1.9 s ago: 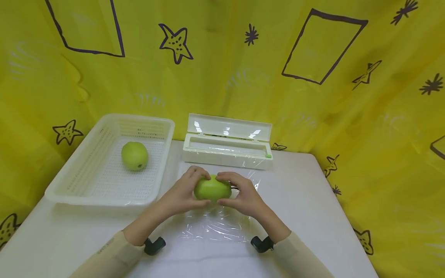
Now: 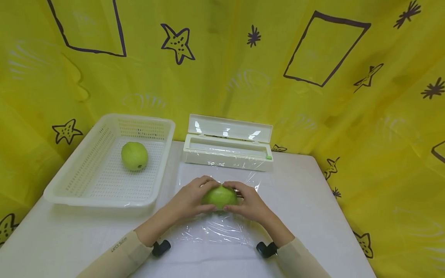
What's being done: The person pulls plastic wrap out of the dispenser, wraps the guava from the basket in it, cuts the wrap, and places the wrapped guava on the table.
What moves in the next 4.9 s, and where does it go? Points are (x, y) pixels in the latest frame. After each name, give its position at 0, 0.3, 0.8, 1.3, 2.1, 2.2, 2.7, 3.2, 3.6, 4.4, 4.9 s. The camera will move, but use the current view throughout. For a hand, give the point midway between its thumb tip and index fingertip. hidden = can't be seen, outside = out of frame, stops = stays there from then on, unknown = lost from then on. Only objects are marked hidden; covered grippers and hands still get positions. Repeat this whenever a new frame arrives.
clear plastic wrap sheet: (218, 208) (218, 208) (218, 208) (218, 208) (218, 208) (218, 208) (217, 205) (217, 204) (217, 203) (220, 201) (220, 196)
left hand: (221, 199) (222, 199) (220, 200) (219, 201) (202, 213) (195, 223) (181, 243) (179, 235) (181, 230) (186, 212) (193, 201)
right hand: (226, 198) (225, 198) (227, 199) (230, 200) (241, 207) (243, 217) (247, 249) (251, 245) (256, 239) (264, 227) (257, 221)

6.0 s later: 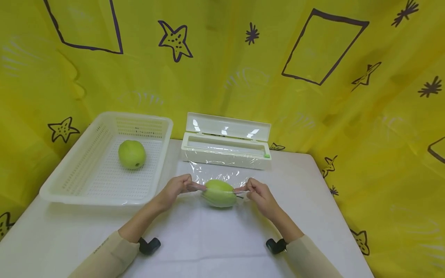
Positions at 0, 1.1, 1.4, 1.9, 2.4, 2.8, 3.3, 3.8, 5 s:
left hand: (187, 187) (188, 179) (219, 214) (226, 202) (224, 198) (224, 196) (220, 202) (219, 198) (213, 210)
right hand: (255, 194) (249, 187) (245, 184) (247, 186) (245, 186) (244, 187) (238, 190) (242, 188) (219, 195)

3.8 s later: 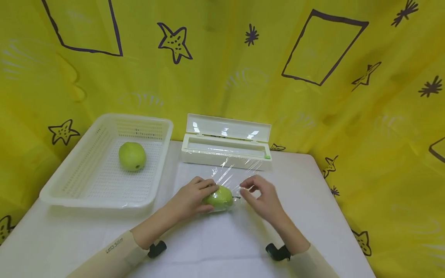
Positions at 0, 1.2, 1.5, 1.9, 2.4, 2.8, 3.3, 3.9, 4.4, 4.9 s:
left hand: (220, 199) (214, 212) (215, 202) (217, 196) (218, 191) (217, 194) (217, 192) (216, 203) (216, 197) (210, 192)
right hand: (242, 189) (220, 196) (220, 196) (221, 197) (220, 195) (217, 196) (219, 196) (219, 197) (220, 195) (226, 194)

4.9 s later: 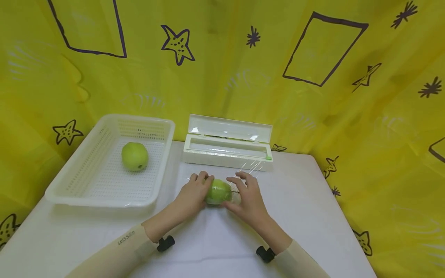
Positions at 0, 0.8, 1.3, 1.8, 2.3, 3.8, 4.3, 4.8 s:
green guava: (216, 192) (216, 193) (216, 193) (217, 193) (214, 190) (215, 188) (218, 185) (217, 181)
left hand: (212, 192) (210, 192) (210, 193) (212, 192) (194, 189) (216, 180) (218, 187) (216, 180)
right hand: (227, 193) (238, 194) (234, 193) unknown

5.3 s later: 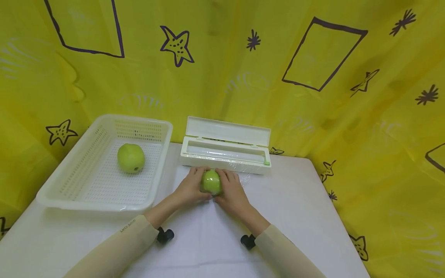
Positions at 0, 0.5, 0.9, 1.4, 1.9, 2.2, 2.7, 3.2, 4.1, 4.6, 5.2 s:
green guava: (212, 181) (214, 179) (212, 177) (212, 173) (214, 171) (216, 169) (216, 172) (221, 172) (222, 173) (223, 172) (218, 173)
clear plastic wrap sheet: (213, 178) (214, 177) (214, 175) (213, 171) (215, 169) (216, 168) (218, 170) (224, 172) (224, 171) (225, 171) (216, 171)
left hand: (213, 184) (215, 179) (214, 177) (214, 171) (213, 167) (213, 165) (216, 172) (223, 174) (224, 172) (225, 172) (197, 183)
right hand: (218, 184) (222, 181) (220, 179) (220, 178) (221, 173) (221, 170) (222, 170) (245, 178) (239, 171) (235, 171) (224, 174)

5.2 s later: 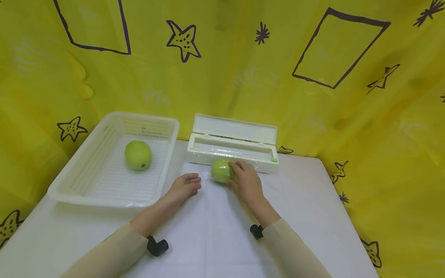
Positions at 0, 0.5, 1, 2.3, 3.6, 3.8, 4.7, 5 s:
left hand: (203, 182) (216, 171) (218, 165) (226, 167) (230, 158) (200, 154) (194, 153) (193, 153)
right hand: (231, 173) (231, 173) (231, 174) (230, 173) (279, 168) (284, 164) (278, 161) (277, 161)

